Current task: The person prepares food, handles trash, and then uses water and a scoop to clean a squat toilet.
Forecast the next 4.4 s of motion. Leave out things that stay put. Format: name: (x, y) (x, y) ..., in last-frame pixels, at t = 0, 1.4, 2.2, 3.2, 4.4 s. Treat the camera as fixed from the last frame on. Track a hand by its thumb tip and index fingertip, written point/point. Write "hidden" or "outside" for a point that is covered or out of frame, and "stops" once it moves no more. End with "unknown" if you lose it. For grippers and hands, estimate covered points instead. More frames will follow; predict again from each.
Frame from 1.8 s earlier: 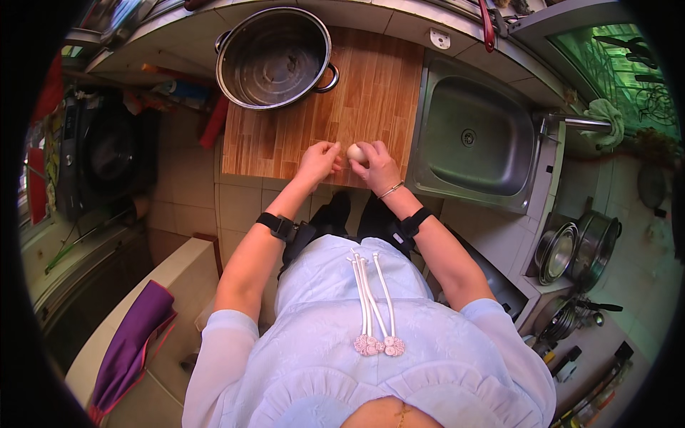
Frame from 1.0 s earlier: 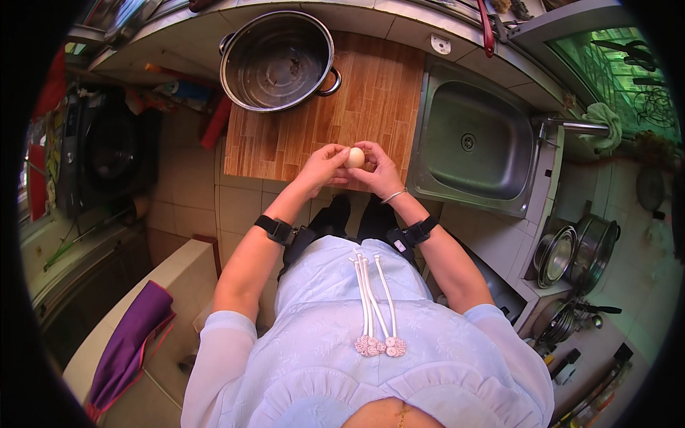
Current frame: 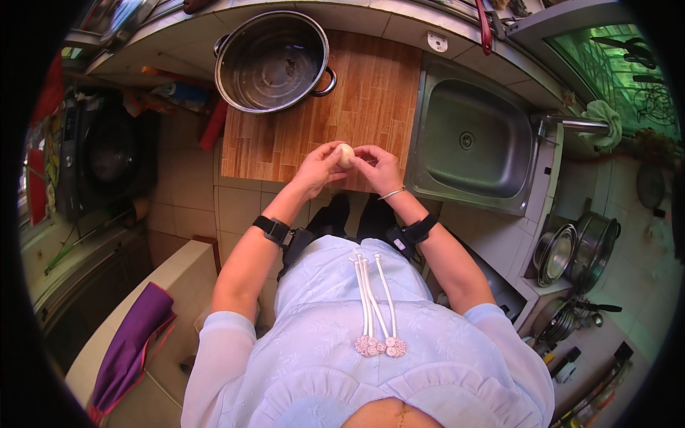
boiled egg: (345, 156) (334, 158) (333, 159) (327, 159) (327, 157)
left hand: (339, 145)/(346, 144) (329, 146)/(336, 145) (330, 146)/(336, 146) (321, 148)/(330, 145) (321, 147)/(331, 142)

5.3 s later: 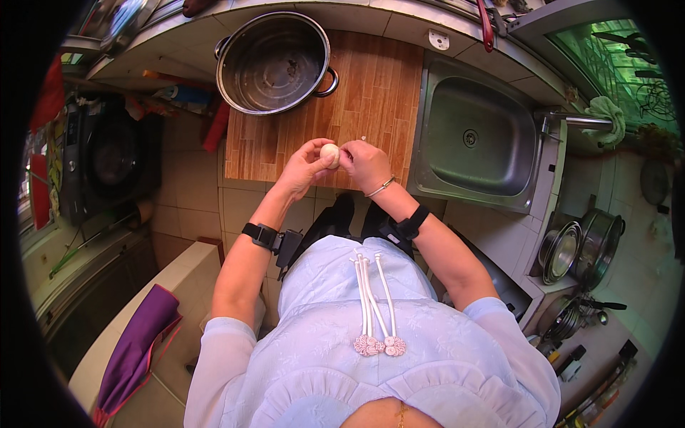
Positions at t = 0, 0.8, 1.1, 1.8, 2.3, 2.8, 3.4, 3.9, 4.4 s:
right hand: (341, 151)/(345, 151) (350, 147)/(348, 139) (341, 151)/(344, 145) (349, 144)/(354, 144) (353, 142)/(353, 134) (347, 148)/(345, 140) (343, 151)/(344, 143) (342, 148)/(343, 143) (345, 144)/(349, 143)

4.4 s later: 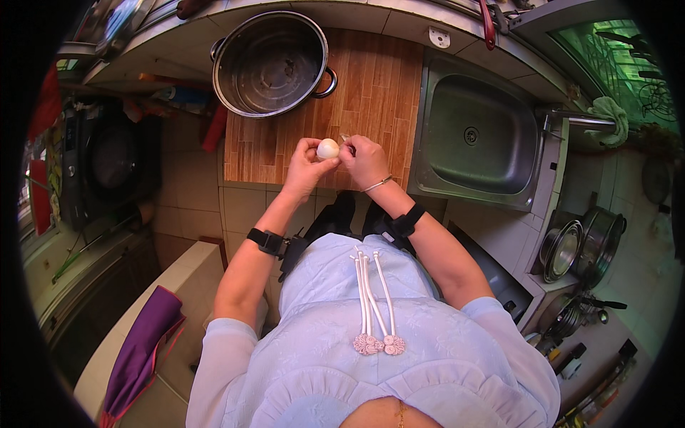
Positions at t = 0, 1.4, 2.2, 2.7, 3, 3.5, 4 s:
eggshell pieces: (345, 136) (345, 136) (345, 136) (345, 136) (345, 136) (339, 149) (349, 146)

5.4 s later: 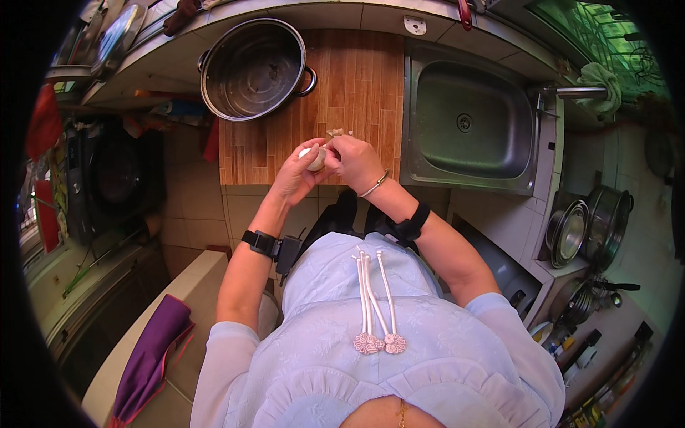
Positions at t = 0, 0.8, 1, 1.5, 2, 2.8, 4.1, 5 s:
boiled egg: (312, 158) (317, 154) (320, 153) (319, 154) (324, 155) (292, 172) (405, 139) hidden
left hand: (317, 144)/(324, 139) (311, 140)/(323, 133) (315, 139)/(326, 134) (319, 144)/(328, 137) (323, 151)/(331, 136) (284, 160)/(313, 126) (423, 124)/(423, 96) unknown
right hand: (332, 153)/(336, 156) (326, 144)/(330, 133) (327, 144)/(327, 137) (328, 144)/(327, 140) (334, 134)/(332, 134) (337, 124)/(343, 122) (473, 135)/(478, 116) (512, 91)/(513, 88)

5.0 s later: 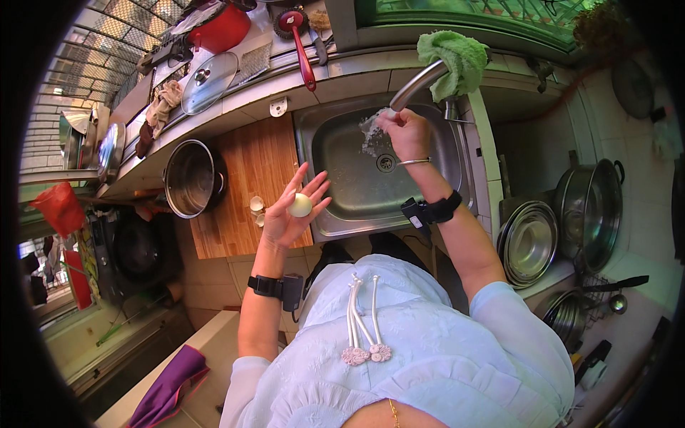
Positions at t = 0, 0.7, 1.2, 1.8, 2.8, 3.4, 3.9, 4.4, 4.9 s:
boiled egg: hidden (309, 198) (320, 195) (385, 259) (504, 379) (502, 386) stops
right hand: (383, 121)/(387, 116) (443, 125)/(445, 120) (338, 208)/(352, 163) (391, 271)/(412, 240) (506, 382)/(517, 387) (474, 332)/(492, 324) (426, 183)/(437, 163) (467, 122)/(468, 114) (462, 118)/(465, 115)

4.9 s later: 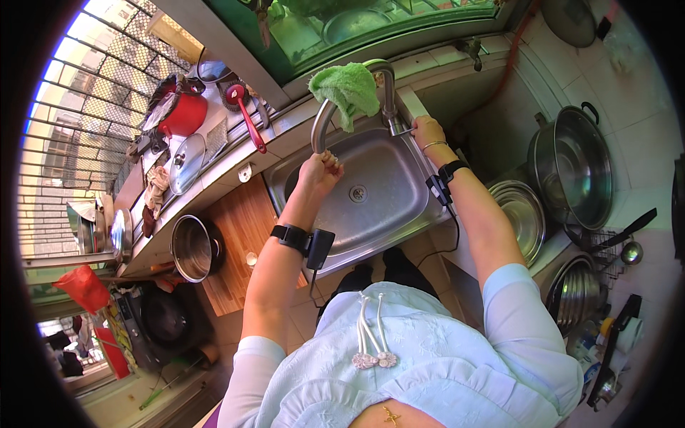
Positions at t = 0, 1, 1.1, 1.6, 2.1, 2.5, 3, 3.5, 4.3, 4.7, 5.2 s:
boiled egg: (528, 380) (528, 380) (528, 380) (528, 380) (528, 380) (528, 380) (528, 367) (498, 413) outside outside outside
white plate of yellow slices: (540, 362) (540, 362) (540, 362) (540, 362) (540, 362) (540, 362) (541, 351) (516, 401) outside outside outside
left hand: (324, 138)/(325, 153) (328, 224)/(321, 206) (324, 221)/(318, 197) (318, 211)/(322, 205) (371, 247)/(369, 247) (487, 346)/(483, 335) (526, 335)/(517, 337) (503, 374)/(497, 372) outside outside outside
right hand: (414, 128)/(416, 124) (383, 214)/(390, 201) (380, 223)/(388, 210) (380, 285)/(389, 276) (427, 354)/(434, 353) (440, 387)/(448, 384) (425, 401)/(431, 400) (391, 399)/(394, 400) outside outside outside

